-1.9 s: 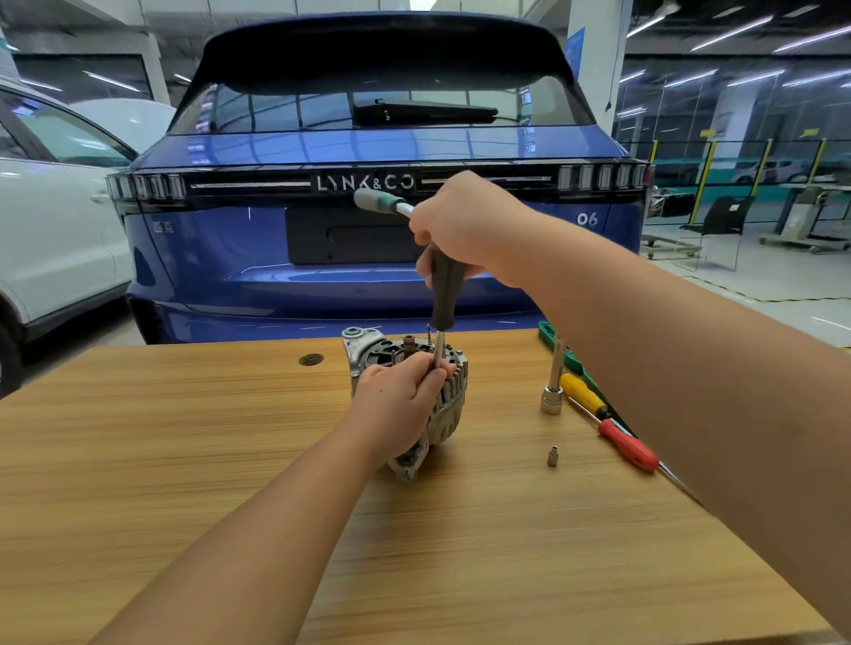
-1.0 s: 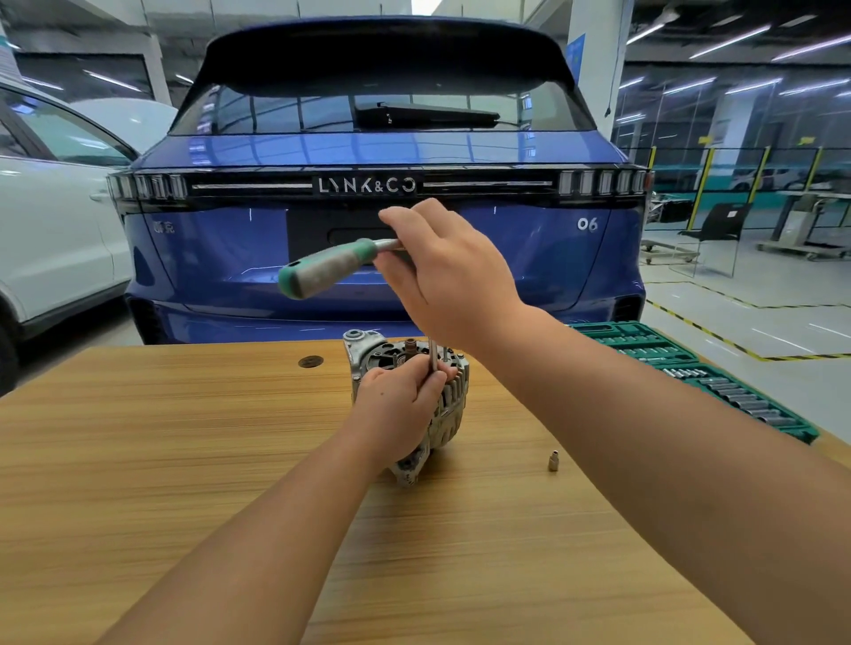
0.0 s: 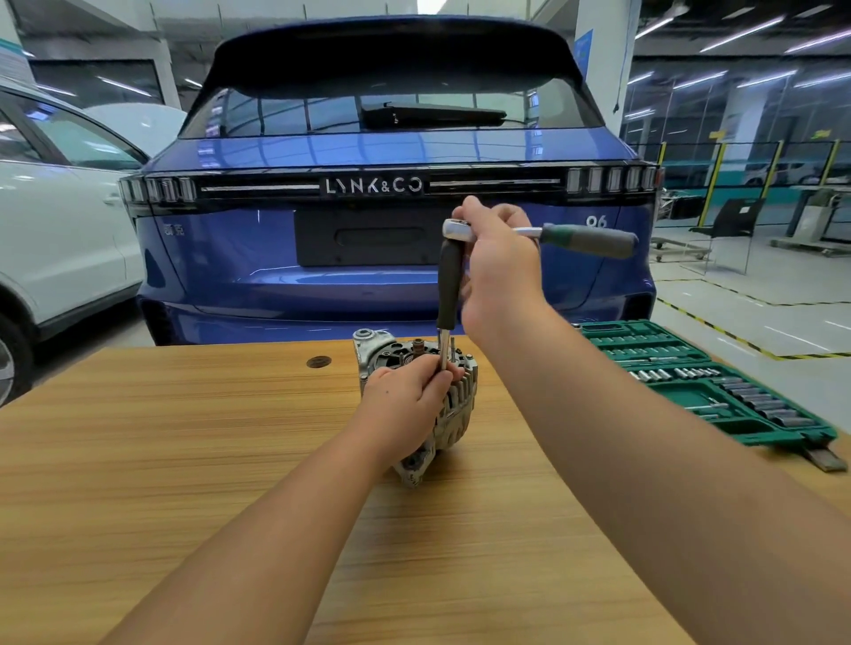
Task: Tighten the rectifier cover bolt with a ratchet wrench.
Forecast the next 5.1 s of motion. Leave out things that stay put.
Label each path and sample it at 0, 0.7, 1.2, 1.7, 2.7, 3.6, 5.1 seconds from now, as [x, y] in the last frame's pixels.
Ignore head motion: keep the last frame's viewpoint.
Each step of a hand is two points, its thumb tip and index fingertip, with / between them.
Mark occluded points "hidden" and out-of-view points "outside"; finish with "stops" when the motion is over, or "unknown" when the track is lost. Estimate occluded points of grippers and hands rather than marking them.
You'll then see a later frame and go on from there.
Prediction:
ratchet wrench with green and grey handle: [545, 234] [402, 215] [502, 246] [387, 262] [469, 214] [377, 223] [475, 251]
black-handled socket driver: [448, 301] [448, 306] [441, 306] [440, 351] [433, 305] [447, 310] [447, 309]
right hand: [465, 207]/[465, 215] [424, 220]/[434, 233] [444, 210]/[431, 202] [393, 253]/[393, 209] [416, 215]/[406, 222] [408, 225]/[432, 255] [424, 225]/[410, 231]

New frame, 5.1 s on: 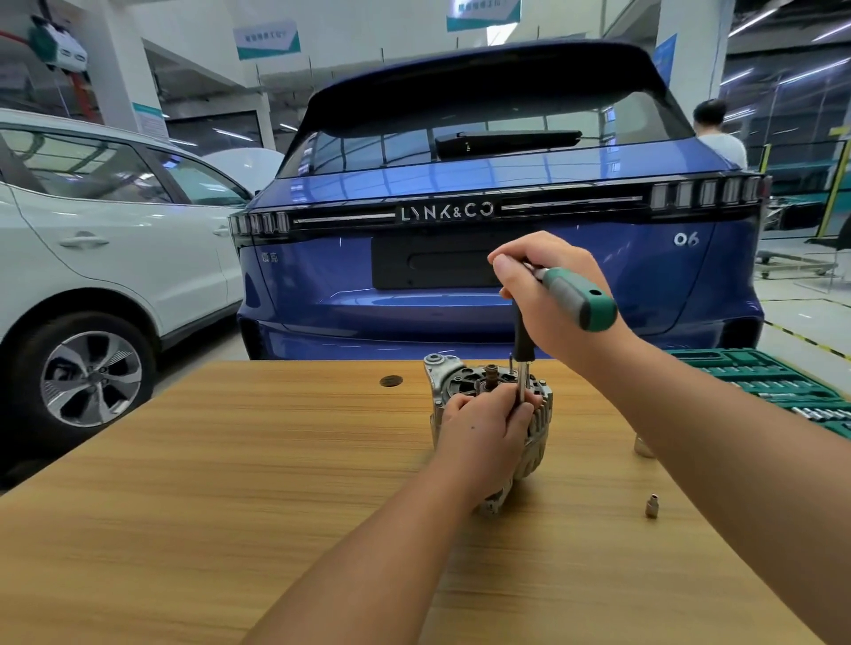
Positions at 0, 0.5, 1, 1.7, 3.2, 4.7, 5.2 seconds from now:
ratchet wrench with green and grey handle: [553, 281] [549, 272] [606, 255] [553, 240] [532, 244] [552, 302] [565, 239]
left hand: [525, 398]/[541, 401] [522, 395]/[539, 396] [518, 396]/[539, 399] [521, 396]/[542, 404] [520, 395]/[538, 417] [521, 396]/[548, 413] [519, 395]/[536, 418]
right hand: [501, 256]/[486, 262] [504, 251]/[489, 243] [499, 247]/[495, 259] [502, 251]/[512, 267] [478, 269]/[490, 278] [515, 258]/[498, 239] [495, 285]/[504, 259]

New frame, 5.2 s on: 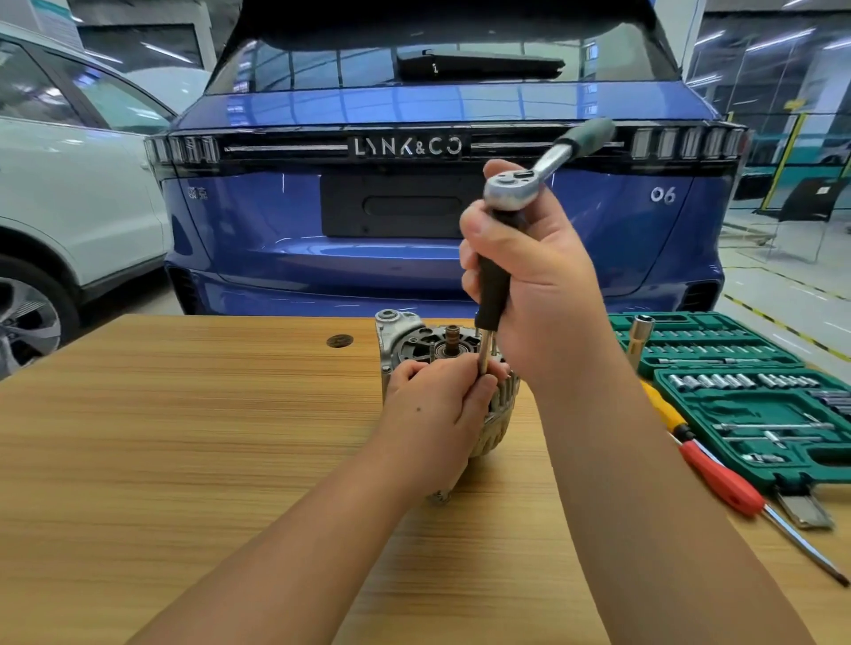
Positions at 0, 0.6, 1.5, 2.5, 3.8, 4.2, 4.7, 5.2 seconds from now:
ratchet wrench with green and grey handle: [561, 152] [497, 250] [474, 254] [401, 182] [649, 205] [611, 247] [589, 252] [431, 158]
black-handled socket driver: [491, 295] [471, 270] hidden [494, 311] [488, 297] [483, 309] [481, 312] [493, 320]
left hand: [485, 363]/[504, 392] [485, 364]/[501, 395] [483, 365]/[498, 401] [487, 366]/[502, 398] [485, 367]/[502, 394] [502, 385]/[507, 394] [509, 406]/[509, 371] [489, 364]/[510, 394]
right hand: [461, 216]/[474, 180] [494, 193]/[474, 157] [482, 179]/[477, 155] [478, 184]/[480, 189] [470, 213]/[492, 163] [469, 208]/[491, 152] [461, 216]/[475, 156] [474, 179]/[479, 212]

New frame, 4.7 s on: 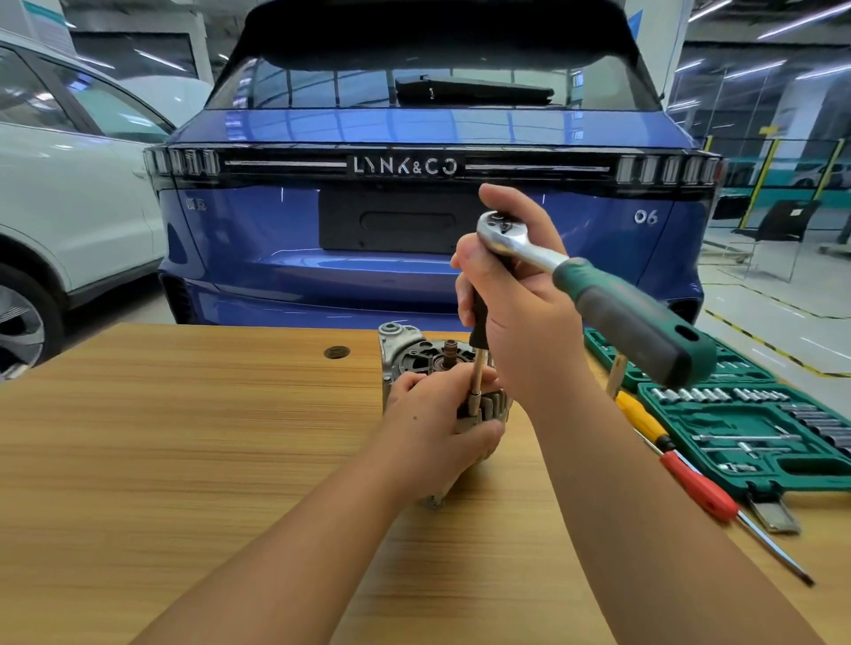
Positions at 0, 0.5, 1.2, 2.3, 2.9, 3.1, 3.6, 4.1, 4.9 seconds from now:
ratchet wrench with green and grey handle: [578, 279] [441, 192] [525, 286] [431, 205] [524, 288] [428, 258] [643, 269] [699, 268] [656, 565]
black-handled socket driver: [480, 330] [491, 337] [483, 317] [492, 337] [484, 318] [493, 320] [484, 335] [478, 330] [462, 477]
left hand: [505, 417]/[505, 384] [486, 377]/[505, 405] [487, 380]/[507, 399] [486, 379]/[505, 401] [489, 382]/[517, 396] [486, 379]/[503, 412] [482, 383]/[504, 405] [504, 392]/[504, 371] [479, 502]/[481, 499]
right hand: [464, 244]/[479, 193] [477, 212]/[480, 239] [508, 220]/[473, 197] [479, 222]/[483, 221] [503, 257]/[478, 185] [488, 226]/[481, 212] [464, 233]/[472, 209] [463, 202]/[474, 195] [542, 421]/[495, 416]

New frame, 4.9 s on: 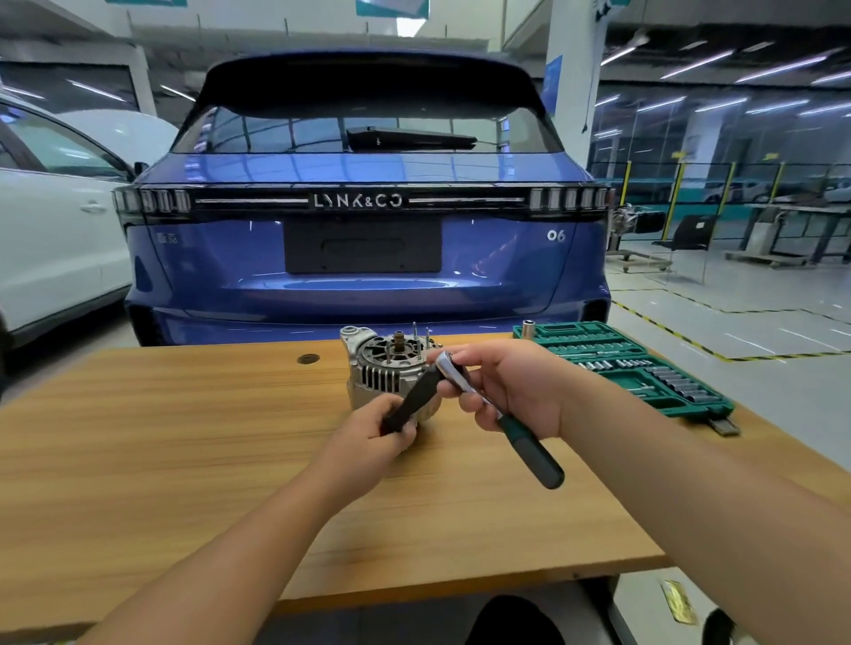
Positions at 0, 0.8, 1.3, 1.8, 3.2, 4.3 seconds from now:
ratchet wrench with green and grey handle: [503, 420] [589, 450] [581, 447] [571, 443] stops
black-handled socket driver: [407, 406] [497, 403] [516, 411] [553, 393] [558, 449] [550, 440]
small metal socket: hidden hidden hidden hidden [498, 418] [516, 420]
left hand: [420, 424]/[421, 423] [495, 413]/[498, 428] [517, 444]/[519, 425] [526, 427]/[537, 447] [501, 416]/[498, 417] [438, 434]/[447, 434]
right hand: [449, 361]/[424, 365] [565, 413]/[546, 398] [545, 402]/[549, 405] [571, 328]/[560, 344] [526, 414]/[542, 417] [408, 347]/[425, 363]

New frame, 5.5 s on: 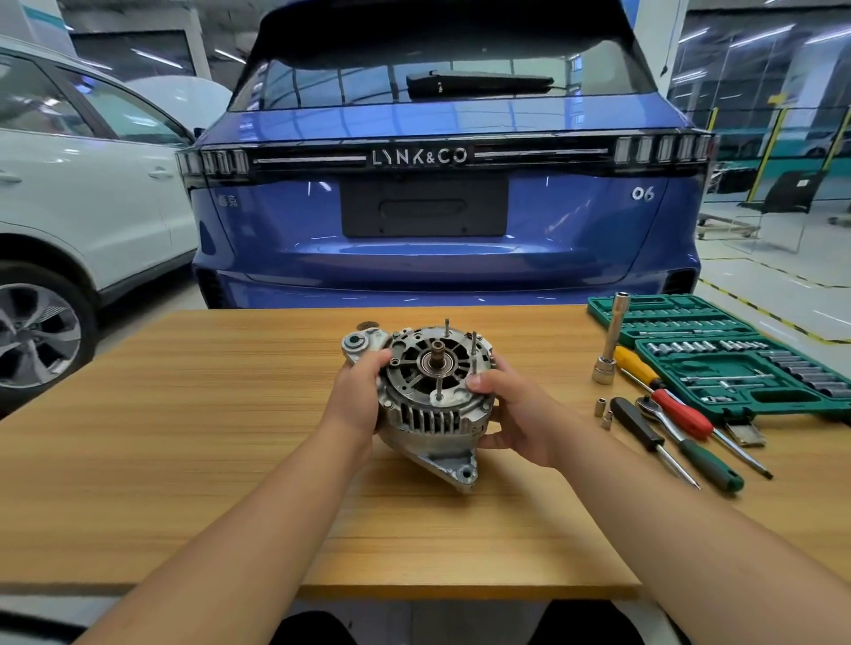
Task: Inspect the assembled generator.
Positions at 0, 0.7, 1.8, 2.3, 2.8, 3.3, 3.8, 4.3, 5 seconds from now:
silver generator (alternator): [432, 396] [454, 393] [453, 390] [458, 386] [463, 384] [493, 391] [480, 385] [490, 382] [503, 344]
left hand: [388, 352]/[407, 359] [394, 347]/[419, 359] [387, 360]/[399, 406] [403, 371]/[411, 365] [401, 390]/[407, 380] [437, 386]/[429, 374] [445, 364]/[438, 341] [459, 337]/[456, 342] [479, 284]/[466, 321]
right hand: [463, 392]/[456, 360] [493, 367]/[470, 376] [506, 321]/[499, 341] [510, 348]/[496, 334] [524, 348]/[493, 334] [557, 368]/[521, 353] [535, 355]/[521, 344] [534, 326]/[519, 348] [544, 286]/[519, 324]

